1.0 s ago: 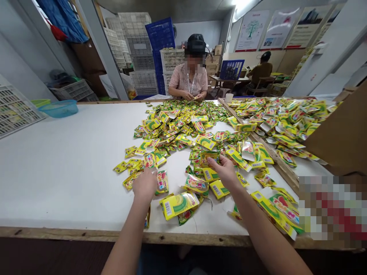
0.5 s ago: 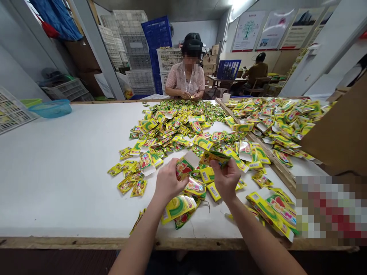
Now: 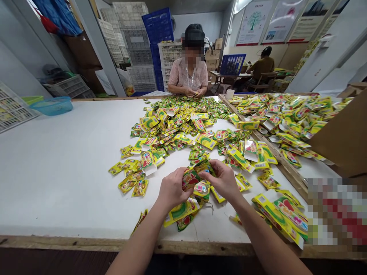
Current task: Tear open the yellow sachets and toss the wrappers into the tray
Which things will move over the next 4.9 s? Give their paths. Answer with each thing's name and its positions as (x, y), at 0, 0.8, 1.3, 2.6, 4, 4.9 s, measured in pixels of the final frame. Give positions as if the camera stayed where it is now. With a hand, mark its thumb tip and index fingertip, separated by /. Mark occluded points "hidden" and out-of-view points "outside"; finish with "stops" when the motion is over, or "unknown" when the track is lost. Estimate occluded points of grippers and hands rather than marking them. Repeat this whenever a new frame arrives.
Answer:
bunch of yellow and green sachets: (202, 168) (199, 175) hidden hidden hidden hidden
yellow watermelon-print carton: (148, 161) (148, 161) (148, 161) (148, 161) (148, 161) (184, 175)
bunch of yellow and green sachets: hidden hidden hidden hidden (188, 183) (209, 163)
left hand: (191, 185)/(188, 173) (194, 188)/(193, 175) (174, 165)/(175, 161) (152, 184)/(142, 180) (190, 196)/(197, 187) (186, 181)/(179, 171)
right hand: (200, 171)/(201, 168) (190, 183)/(192, 183) (282, 107)/(304, 95) unknown

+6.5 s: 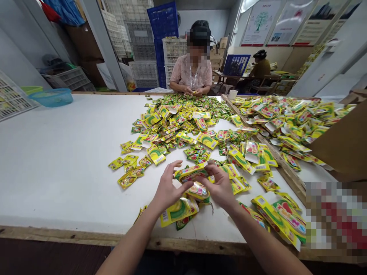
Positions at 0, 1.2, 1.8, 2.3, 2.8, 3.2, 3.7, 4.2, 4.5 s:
yellow watermelon-print carton: (198, 191) (198, 191) (198, 191) (198, 191) (198, 191) (193, 170) (172, 160) (188, 176) (188, 176)
bunch of yellow and green sachets: hidden hidden (140, 165) (178, 177) (202, 166) (203, 186) (196, 171) (215, 161) (203, 167)
left hand: (193, 183)/(186, 168) (139, 167)/(135, 166) (142, 169)/(140, 161) (178, 179)/(172, 160) (197, 176)/(191, 165) (187, 169)/(187, 168) (182, 166)/(174, 163) (190, 181)/(185, 170) (188, 180)/(184, 170)
right hand: (194, 179)/(194, 174) (261, 123)/(267, 120) (199, 163)/(201, 161) (189, 166)/(192, 164) (202, 163)/(201, 161) (203, 180)/(199, 175) (195, 176)/(193, 173) (210, 163)/(211, 158) (200, 169)/(199, 167)

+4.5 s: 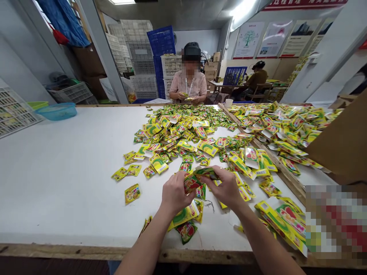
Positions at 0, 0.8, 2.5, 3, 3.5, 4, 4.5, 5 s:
heap of yellow cartons and sachets: (250, 160) (250, 160) (247, 156) (237, 154) (232, 156) (223, 160) (224, 165) (224, 165)
bunch of yellow and green sachets: hidden hidden hidden hidden hidden hidden (247, 188) (217, 181)
left hand: (191, 188)/(187, 178) (196, 188)/(190, 178) (187, 176)/(174, 164) unknown
right hand: (202, 175)/(201, 174) (198, 177)/(198, 178) (243, 138)/(247, 130) (215, 139)/(219, 134) unknown

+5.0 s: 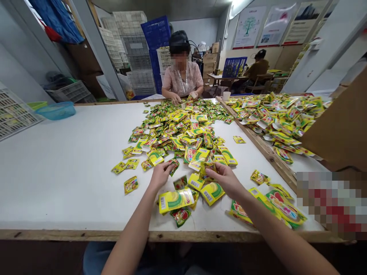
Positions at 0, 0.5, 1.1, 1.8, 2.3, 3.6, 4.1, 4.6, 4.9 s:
bunch of yellow and green sachets: (208, 170) (195, 176) (195, 178) (227, 154) (233, 149) hidden hidden hidden hidden
yellow watermelon-print carton: (199, 159) (199, 159) (199, 159) (205, 158) (189, 160) (190, 179) (191, 171) (270, 93) hidden
left hand: (175, 166)/(175, 169) (192, 173)/(192, 177) (193, 177)/(191, 181) (200, 162)/(212, 161) (191, 161)/(187, 150) (192, 182)/(190, 170) (192, 170)/(186, 167) (152, 158)/(147, 153) (161, 160)/(162, 155)
right hand: (204, 169)/(204, 169) (199, 169)/(197, 167) (196, 174)/(193, 177) (223, 154)/(225, 152) (228, 153)/(229, 150) (190, 183)/(190, 180) (196, 172)/(196, 173) (281, 98)/(280, 94) (205, 140)/(201, 140)

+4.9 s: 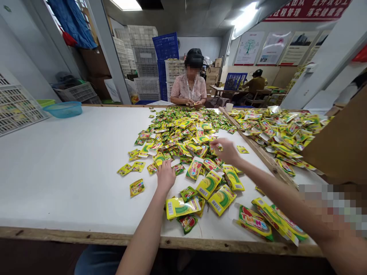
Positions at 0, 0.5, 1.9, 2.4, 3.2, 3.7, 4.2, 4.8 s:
yellow watermelon-print carton: (195, 169) (195, 169) (191, 175) (192, 179) (192, 179) (190, 173) (260, 121) hidden
bunch of yellow and green sachets: hidden (178, 169) (210, 166) (204, 169) hidden hidden hidden hidden
left hand: (169, 165)/(169, 160) (170, 176)/(169, 172) (196, 181)/(188, 170) (190, 184)/(190, 172) (191, 182)/(188, 174) (193, 171)/(186, 173) (176, 165)/(172, 162) (194, 192)/(188, 185)
right hand: (213, 148)/(209, 148) (176, 169)/(178, 167) (208, 167)/(207, 166) (201, 171)/(202, 170) (189, 181)/(192, 188) (196, 174)/(199, 167) (257, 131)/(262, 131) (217, 157)/(219, 157)

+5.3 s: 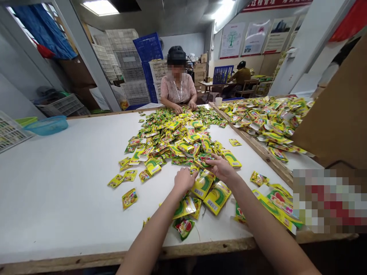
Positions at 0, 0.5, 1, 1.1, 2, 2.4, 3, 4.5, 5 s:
yellow watermelon-print carton: (153, 167) (153, 167) (153, 167) (153, 163) (187, 176) (186, 185) (187, 183) hidden hidden
bunch of yellow and green sachets: (205, 161) (199, 171) (197, 173) (202, 166) (211, 159) (195, 175) (190, 172) hidden hidden
small yellow sachet: (144, 176) (144, 176) (144, 176) (144, 176) (144, 176) (144, 176) (144, 176) (144, 176) (154, 175)
left hand: (195, 172)/(190, 172) (180, 175)/(185, 171) (168, 171)/(170, 166) (160, 162)/(153, 161) (193, 183)/(180, 167) (188, 185)/(183, 175) (191, 185)/(183, 172) (169, 173)/(170, 171) (154, 176)/(154, 173)
right hand: (205, 161)/(207, 158) (195, 167)/(197, 166) (196, 167)/(196, 170) (197, 165)/(197, 166) (208, 163)/(209, 159) (193, 179)/(190, 175) (192, 174)/(193, 168) (192, 158)/(193, 159) (194, 167)/(189, 163)

